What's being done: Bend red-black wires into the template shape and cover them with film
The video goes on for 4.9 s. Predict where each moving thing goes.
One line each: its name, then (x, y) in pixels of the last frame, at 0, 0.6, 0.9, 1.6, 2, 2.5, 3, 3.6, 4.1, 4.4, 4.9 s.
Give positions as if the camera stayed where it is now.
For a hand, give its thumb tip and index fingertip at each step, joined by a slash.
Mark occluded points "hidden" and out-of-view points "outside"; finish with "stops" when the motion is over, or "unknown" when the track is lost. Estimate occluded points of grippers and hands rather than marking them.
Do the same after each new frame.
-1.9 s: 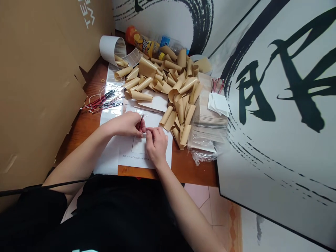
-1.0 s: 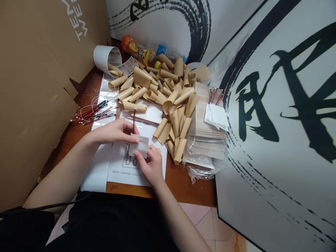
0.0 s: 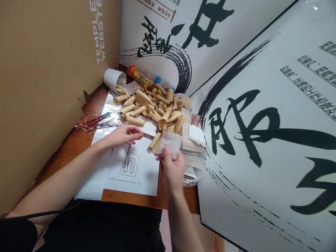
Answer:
white film pad with red-black wire lead: (170, 145) (196, 134) stops
translucent adhesive film sheet: hidden hidden hidden (139, 129) (145, 143) (138, 167) (138, 167) (137, 166) (133, 165) (135, 167) (130, 167)
brown backing paper sheet: hidden hidden hidden hidden (145, 143) (138, 167) (138, 167) (137, 166) (133, 165) (135, 167) (130, 167)
curled brown backing paper roll: (135, 120) (135, 120) (135, 120) (135, 120) (135, 120) (135, 120) (135, 120) (135, 120) (121, 132) (143, 114) (158, 106)
left hand: (144, 138)/(141, 138) (113, 115)/(112, 113) (125, 125)/(124, 123) (133, 128)/(137, 123) (138, 135)/(132, 140) (133, 135)/(130, 139) (134, 147)/(135, 146) (131, 158)/(132, 152) (126, 156)/(126, 155) (126, 174)/(128, 165) (107, 129)/(109, 125)
right hand: (167, 146)/(165, 146) (207, 135)/(208, 137) (147, 135)/(147, 137) (149, 127)/(143, 127) (155, 142)/(157, 143) (145, 163)/(149, 169) (144, 162)/(149, 169) (144, 162)/(150, 164) (125, 136)/(128, 134) (140, 118)/(142, 120) (131, 139)/(129, 141)

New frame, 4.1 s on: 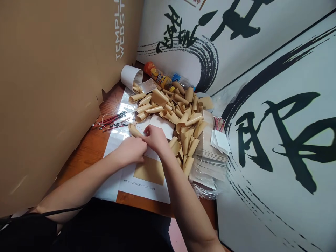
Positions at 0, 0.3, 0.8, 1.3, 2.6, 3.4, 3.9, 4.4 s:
translucent adhesive film sheet: (149, 169) (150, 172) (145, 171) (145, 171) (151, 169) (152, 169) (155, 167) (156, 167)
brown backing paper sheet: (149, 169) (150, 172) (145, 171) (144, 170) (151, 166) (152, 166) (155, 165) (157, 165)
curled brown backing paper roll: (136, 132) (160, 114) (178, 105) stops
red-black wire with thin white loop: hidden hidden hidden hidden (124, 112) (134, 124) (126, 134) (126, 134)
left hand: (141, 158)/(140, 157) (140, 177)/(142, 168) (122, 129)/(125, 125) (127, 127)/(128, 129) (127, 111)/(129, 113) (143, 126)/(145, 124) (143, 175)/(143, 172) (143, 175)/(143, 174)
right hand: (140, 137)/(143, 135) (158, 119)/(159, 121) (148, 141)/(145, 143) (144, 161)/(144, 155) (142, 174)/(140, 177) (138, 178)/(137, 180) (142, 174)/(140, 175) (146, 179)/(150, 181)

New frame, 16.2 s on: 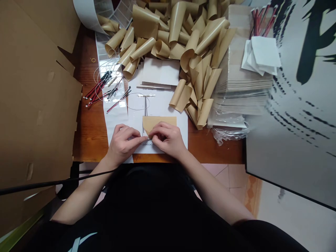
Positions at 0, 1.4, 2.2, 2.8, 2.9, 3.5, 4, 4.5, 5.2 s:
translucent adhesive film sheet: (160, 127) (155, 130) (156, 128) (157, 128) (156, 128) (150, 129) stops
brown backing paper sheet: (160, 124) (159, 125) (184, 123) (233, 117) (235, 105) (214, 40) stops
red-black wire with thin white loop: (119, 101) (119, 101) (119, 101) (119, 101) (119, 101) (119, 101) (119, 103) (137, 116) (154, 113)
left hand: (143, 137)/(147, 138) (136, 140)/(144, 139) (134, 140)/(143, 140) (131, 141)/(142, 139) (131, 140)/(141, 139) (112, 122)/(116, 114) (107, 112)/(110, 111) (110, 113)/(116, 113) (139, 104)/(140, 109)
right hand: (155, 135)/(149, 138) (163, 128)/(165, 135) (201, 132)/(198, 139) (242, 134)/(245, 141) (251, 118)/(253, 125) (205, 73)/(207, 71) (174, 107)/(173, 108) (158, 106)/(150, 112) (164, 123)/(164, 123)

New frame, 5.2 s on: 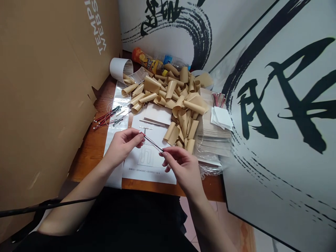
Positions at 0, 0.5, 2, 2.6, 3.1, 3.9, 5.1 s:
red-black wire with thin white loop: (153, 143) (156, 149) (154, 146) (150, 138) (153, 138) (152, 138) (149, 138)
left hand: (147, 135)/(145, 138) (149, 134)/(148, 138) (151, 133)/(153, 133) (143, 129)/(147, 128) (147, 130)/(147, 128) (147, 130)/(147, 129) (146, 133)/(148, 128)
right hand: (162, 152)/(162, 152) (176, 145)/(170, 149) (153, 147)/(152, 152) (143, 140)/(147, 141) (151, 144)/(154, 138) (153, 142)/(148, 139) (142, 150)/(141, 152)

